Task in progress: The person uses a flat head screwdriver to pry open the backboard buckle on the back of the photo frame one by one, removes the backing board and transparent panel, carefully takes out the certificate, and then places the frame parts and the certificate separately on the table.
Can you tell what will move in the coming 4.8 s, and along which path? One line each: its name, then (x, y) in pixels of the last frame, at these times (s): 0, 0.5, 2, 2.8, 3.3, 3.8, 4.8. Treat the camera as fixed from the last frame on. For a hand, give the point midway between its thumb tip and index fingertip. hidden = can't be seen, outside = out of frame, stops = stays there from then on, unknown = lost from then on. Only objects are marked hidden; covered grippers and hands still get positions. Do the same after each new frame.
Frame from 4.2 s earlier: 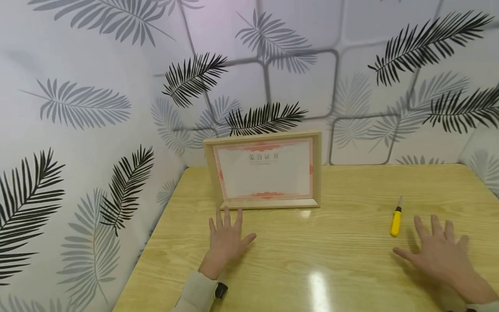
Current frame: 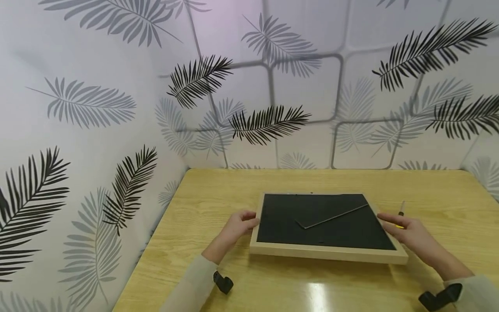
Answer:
wooden photo frame: (320, 222) (320, 229) (330, 228) (346, 224) (347, 224) (355, 222) (357, 216)
yellow-handled screwdriver: (401, 216) (401, 216) (400, 201) (320, 205) (317, 205) (320, 203) (314, 199)
left hand: (260, 212) (264, 222) (272, 216) (287, 212) (288, 214) (292, 216) (297, 215)
right hand: (370, 214) (364, 224) (392, 202) (320, 199) (317, 197) (321, 192) (321, 184)

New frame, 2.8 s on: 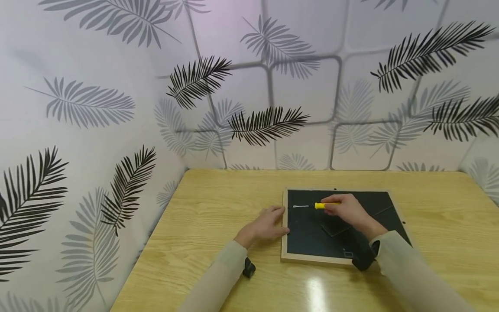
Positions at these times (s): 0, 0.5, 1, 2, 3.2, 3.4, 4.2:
wooden photo frame: (345, 224) (346, 225) (353, 223) (355, 217) (358, 211) (357, 211) hidden
yellow-handled screwdriver: (318, 205) (315, 205) (318, 203) (315, 198) (323, 193) (331, 203) (332, 216)
left hand: (286, 212) (286, 215) (291, 217) (295, 215) (303, 218) (303, 217) unknown
right hand: (319, 199) (316, 198) (320, 193) (320, 185) (326, 181) (336, 186) (340, 199)

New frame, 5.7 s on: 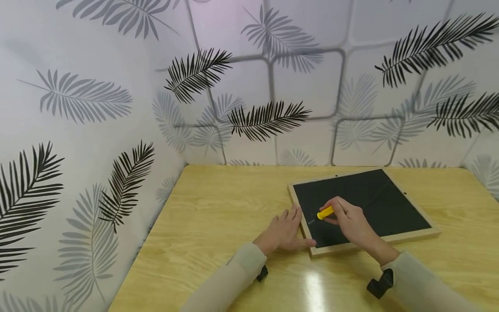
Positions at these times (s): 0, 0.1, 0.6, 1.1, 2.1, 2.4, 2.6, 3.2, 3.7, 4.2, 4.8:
wooden photo frame: (358, 208) (357, 208) (358, 208) (358, 209) (343, 216) (333, 220) (332, 221) (328, 220) (323, 217) (323, 217) (331, 223)
yellow-handled screwdriver: (322, 215) (321, 216) (318, 219) (316, 219) (374, 200) (382, 206) (381, 207) (379, 208) (372, 207) (353, 213) (348, 214)
left hand: (306, 219) (305, 219) (305, 221) (307, 220) (284, 215) (268, 207) (274, 212) (276, 206) (284, 215) (292, 223) (297, 222)
right hand: (321, 202) (320, 203) (314, 208) (312, 209) (372, 187) (381, 192) (380, 193) (378, 194) (372, 193) (352, 198) (347, 199)

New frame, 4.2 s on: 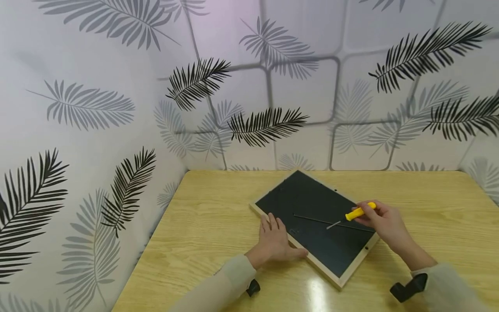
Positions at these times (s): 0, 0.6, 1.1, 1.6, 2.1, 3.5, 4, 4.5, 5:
wooden photo frame: (322, 220) (330, 226) (335, 217) (336, 213) stops
yellow-handled screwdriver: (351, 216) (346, 217) (340, 219) (332, 218) (331, 218) (318, 216) (314, 217) (325, 214) (339, 212)
left hand: (291, 226) (297, 226) (302, 233) (300, 227) (301, 232) (304, 237) stops
right hand: (350, 201) (345, 202) (344, 203) (337, 206) (334, 206) (317, 205) (310, 206) (323, 200) (343, 196)

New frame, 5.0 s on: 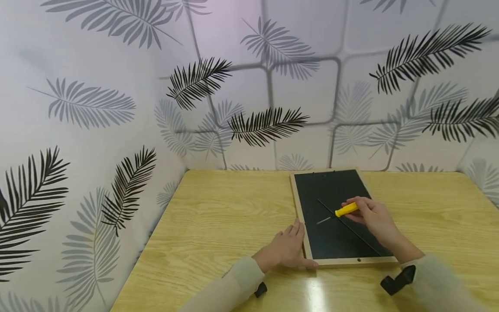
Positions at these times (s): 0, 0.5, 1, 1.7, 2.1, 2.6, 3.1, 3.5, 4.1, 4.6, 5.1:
wooden photo frame: (339, 213) (339, 213) (339, 213) (338, 213) (339, 213) (329, 221) (327, 222) (349, 227) (354, 221) stops
yellow-handled screwdriver: (339, 212) (322, 212) (313, 214) (312, 216) (322, 210) (355, 209) (342, 218) (329, 221) (325, 213) stops
right hand: (343, 196) (322, 197) (309, 203) (306, 205) (321, 194) (357, 192) (345, 199) (333, 199) (329, 196) stops

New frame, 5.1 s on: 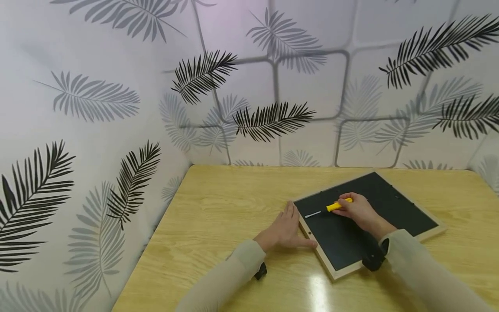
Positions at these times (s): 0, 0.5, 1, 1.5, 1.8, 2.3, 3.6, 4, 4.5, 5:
yellow-handled screwdriver: (330, 208) (331, 207) (333, 207) (333, 208) (333, 209) (329, 206) (323, 207) (316, 213) (319, 212) (326, 210)
right hand: (332, 195) (332, 195) (335, 196) (335, 196) (335, 197) (331, 194) (320, 198) (312, 207) (316, 205) (325, 202)

